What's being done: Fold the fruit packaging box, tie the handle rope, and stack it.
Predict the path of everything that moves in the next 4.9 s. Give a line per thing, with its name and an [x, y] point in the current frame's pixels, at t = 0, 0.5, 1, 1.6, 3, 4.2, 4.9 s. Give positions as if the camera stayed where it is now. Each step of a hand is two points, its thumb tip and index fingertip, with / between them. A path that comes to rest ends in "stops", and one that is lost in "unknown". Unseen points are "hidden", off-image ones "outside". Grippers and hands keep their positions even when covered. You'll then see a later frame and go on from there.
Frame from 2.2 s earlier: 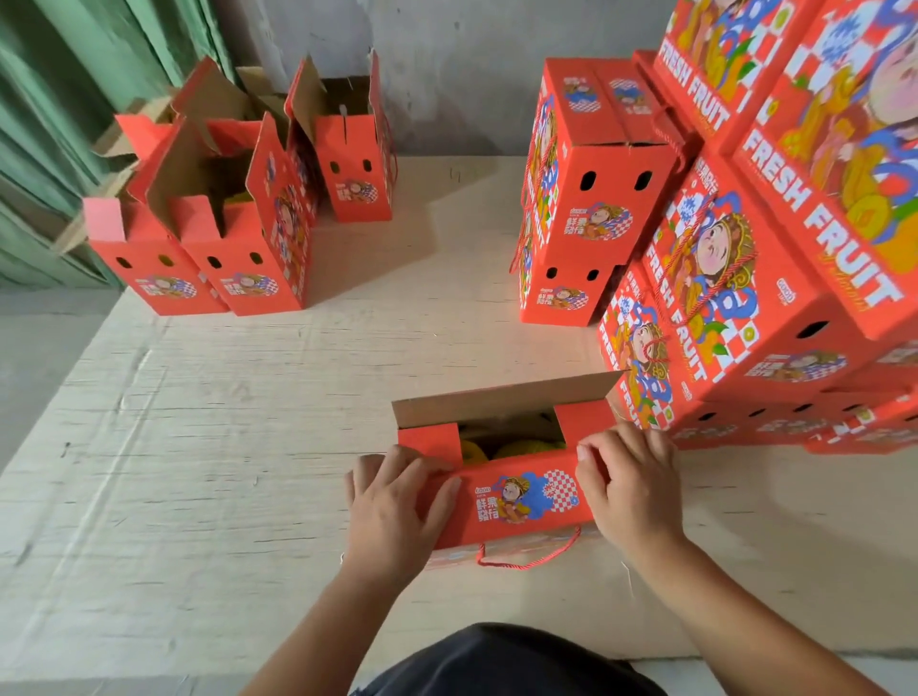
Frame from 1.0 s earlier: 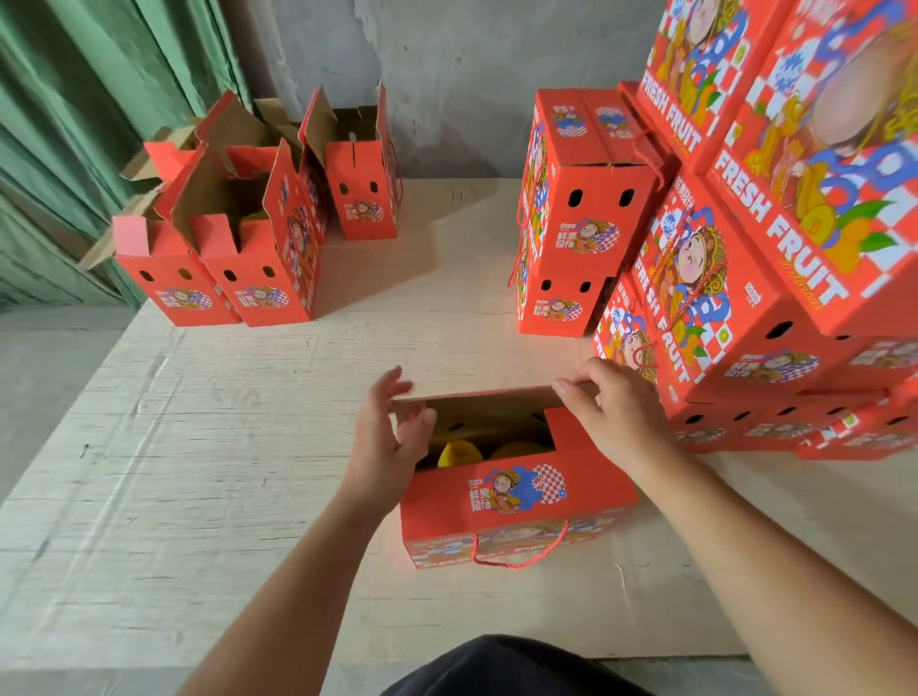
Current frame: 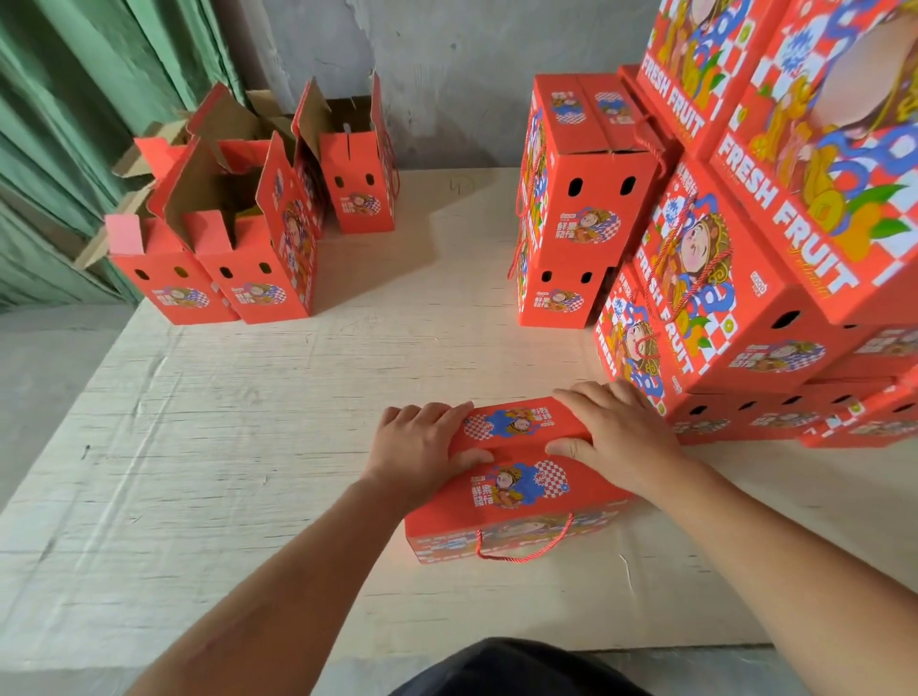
red fruit box with rope handles: [514, 478] [514, 480] [512, 483] [500, 490] [546, 473] [500, 513] [510, 492]
left hand: [492, 452]/[464, 404] [500, 464]/[469, 400] [497, 423]/[471, 415] [417, 453]/[432, 441] [504, 358]/[492, 341] [409, 412]/[411, 414] [464, 489]/[424, 442]
right hand: [550, 445]/[557, 390] [536, 450]/[558, 375] [510, 525]/[532, 437] [503, 521]/[559, 430] [578, 516]/[614, 436] [536, 616]/[541, 505] [551, 572]/[561, 483]

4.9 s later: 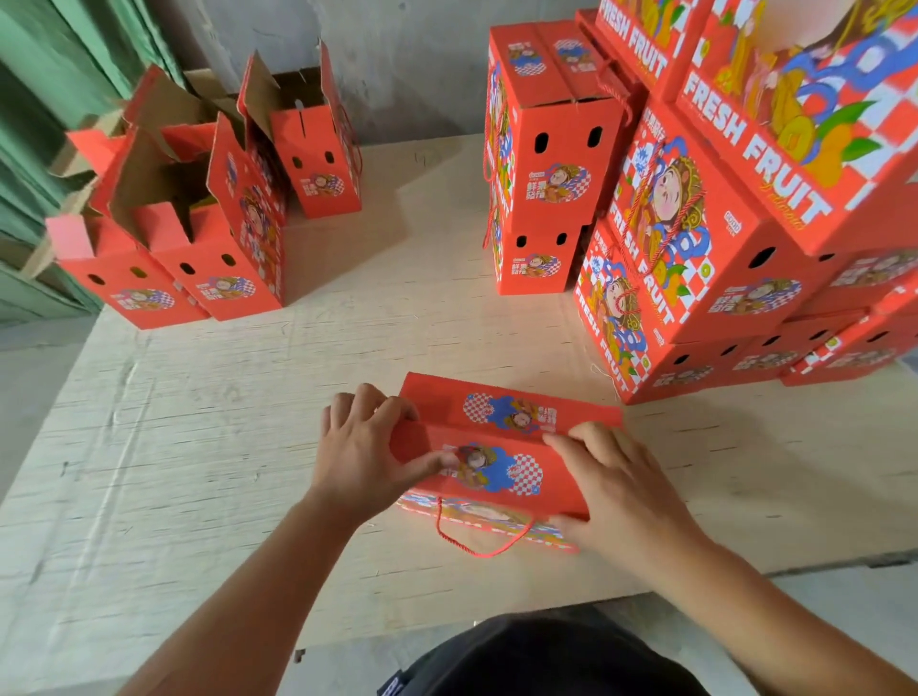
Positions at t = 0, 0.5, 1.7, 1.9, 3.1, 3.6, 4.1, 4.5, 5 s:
red fruit box with rope handles: [502, 459] [499, 450] [504, 457] [505, 458] [475, 453] [504, 457] [487, 438] [472, 418] [469, 431]
left hand: [455, 461]/[412, 420] [471, 506]/[424, 427] [480, 507]/[460, 408] [476, 509]/[457, 414] [420, 449]/[372, 367] [458, 495]/[456, 428] [414, 399]/[417, 355] [474, 448]/[356, 430] [395, 431]/[381, 389]
right hand: [550, 532]/[552, 444] [533, 503]/[559, 410] [512, 436]/[525, 369] [545, 403]/[559, 363] [461, 510]/[446, 509] [574, 436]/[548, 412] [543, 434]/[545, 416] [492, 342]/[521, 334] [514, 400]/[507, 364]

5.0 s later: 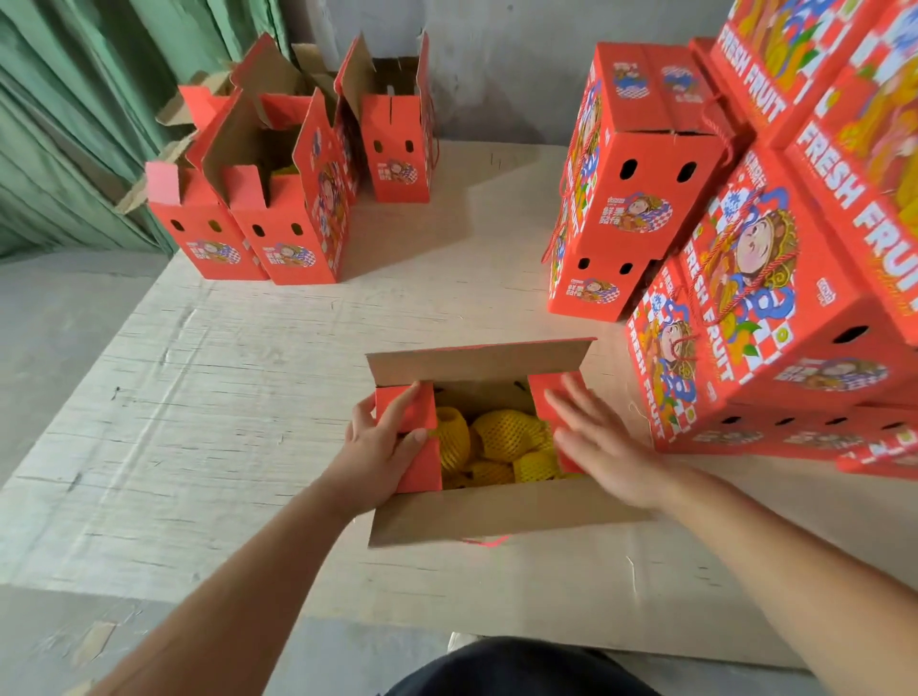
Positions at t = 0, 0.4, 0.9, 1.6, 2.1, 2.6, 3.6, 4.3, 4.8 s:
red fruit box with rope handles: [495, 445] [493, 448] [493, 457] [493, 459] stops
left hand: [422, 428]/[417, 384] [406, 418]/[372, 376] [395, 400]/[387, 386] [422, 435]/[423, 397] [439, 442]/[430, 376] [429, 430]/[385, 374] [478, 507]/[457, 434] [481, 518]/[445, 429] [478, 515]/[464, 420]
right hand: [548, 425]/[546, 386] [550, 427]/[592, 352] [602, 372]/[588, 381] [550, 413]/[566, 402] [538, 445]/[556, 380] [592, 436]/[583, 393] [576, 457]/[586, 466] [528, 467]/[552, 418] [491, 489]/[499, 426]

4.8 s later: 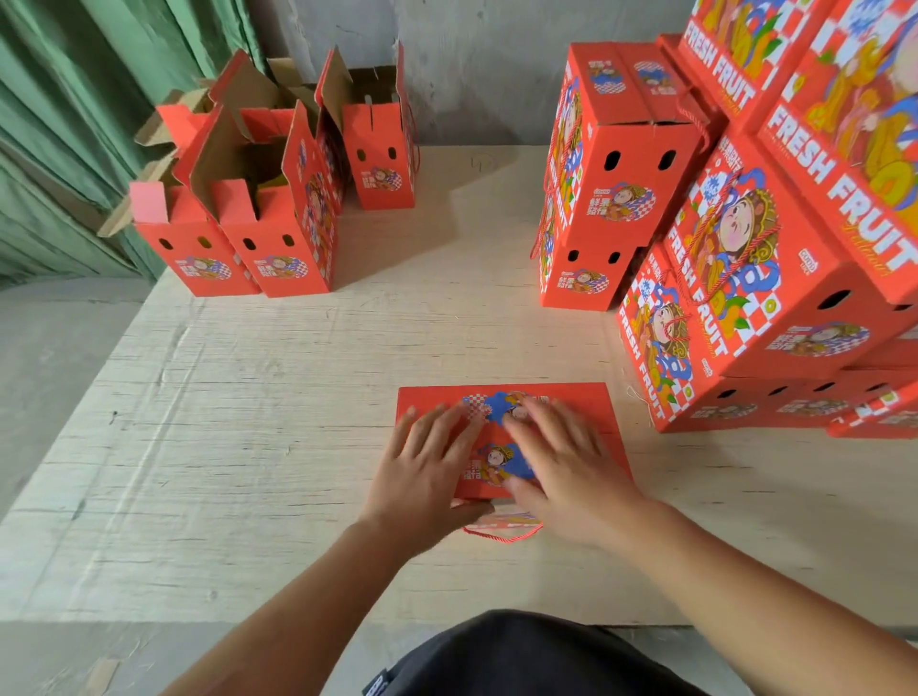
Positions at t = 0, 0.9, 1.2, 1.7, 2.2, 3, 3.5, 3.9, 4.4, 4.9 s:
red fruit box with rope handles: [506, 453] [515, 457] [537, 451] [540, 446] stops
left hand: [498, 503]/[476, 413] [452, 400]/[420, 373] [508, 345]/[483, 320] [493, 346]/[467, 356] [465, 379]/[456, 369] [499, 391]/[463, 363] [510, 354]/[472, 346] [469, 393]/[442, 374] [482, 386]/[447, 374] [461, 391]/[465, 377]
right hand: [508, 476]/[510, 415] [535, 432]/[590, 421] [546, 420]/[580, 415] [514, 363]/[531, 327] [517, 360]/[536, 328] [532, 437]/[534, 378] [543, 424]/[539, 377] [541, 432]/[530, 377] [541, 414]/[523, 374] [521, 388]/[508, 354]

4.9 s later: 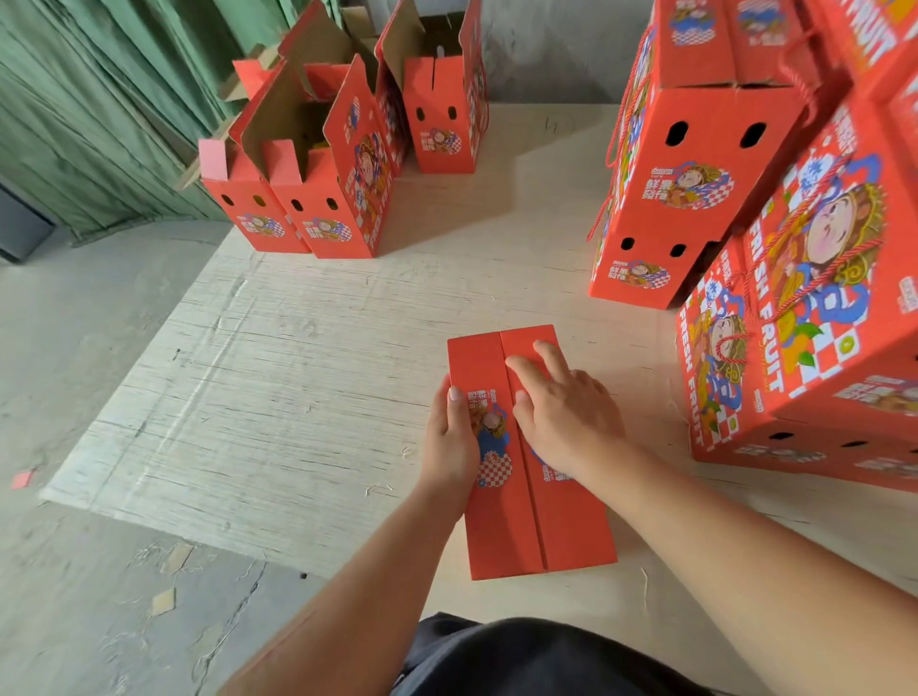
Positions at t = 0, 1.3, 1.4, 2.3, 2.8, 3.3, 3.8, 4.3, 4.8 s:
red fruit box with rope handles: [526, 452] [538, 446] [537, 445] [550, 377] [579, 389] [633, 360] [647, 388] [657, 344] [680, 343]
left hand: [452, 386]/[463, 371] [482, 414]/[471, 454] [487, 389]/[478, 431] [492, 377]/[512, 383] unknown
right hand: [520, 391]/[513, 352] [596, 452]/[569, 486] [608, 438]/[587, 456] [488, 255]/[530, 274] [543, 131]/[586, 155] [691, 39]/[690, 67] [603, 514]/[654, 415] [638, 413]/[674, 333] [405, 310]/[412, 240]

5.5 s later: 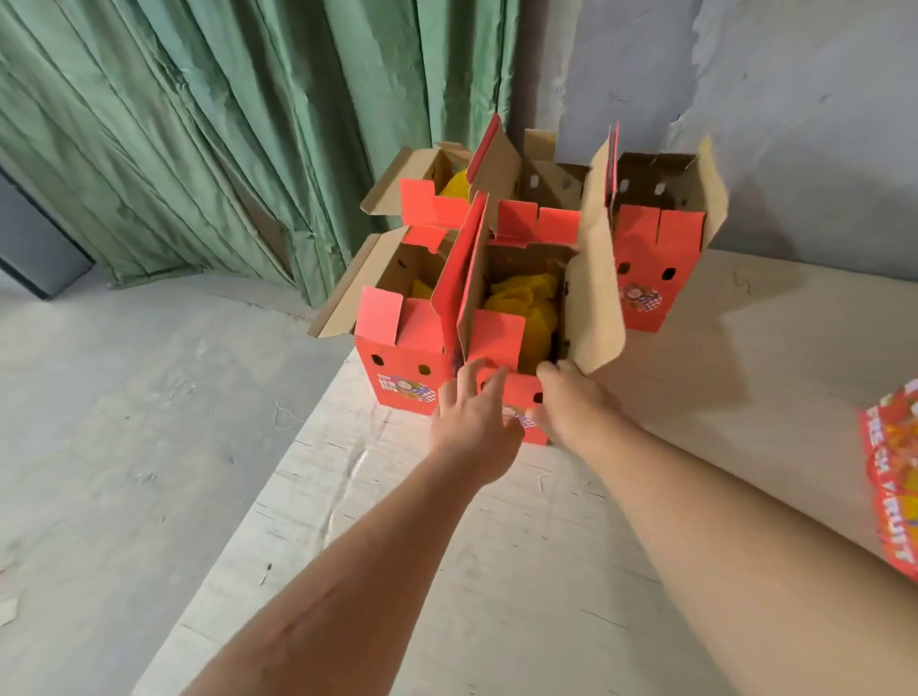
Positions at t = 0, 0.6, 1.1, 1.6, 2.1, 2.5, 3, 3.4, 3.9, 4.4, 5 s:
red fruit box with rope handles: [524, 333] [689, 533] outside outside outside outside outside outside outside outside outside
left hand: [511, 418]/[501, 360] outside outside outside outside outside outside outside outside outside outside
right hand: [532, 401]/[543, 381] [803, 662]/[768, 584] outside outside outside outside outside outside outside outside outside

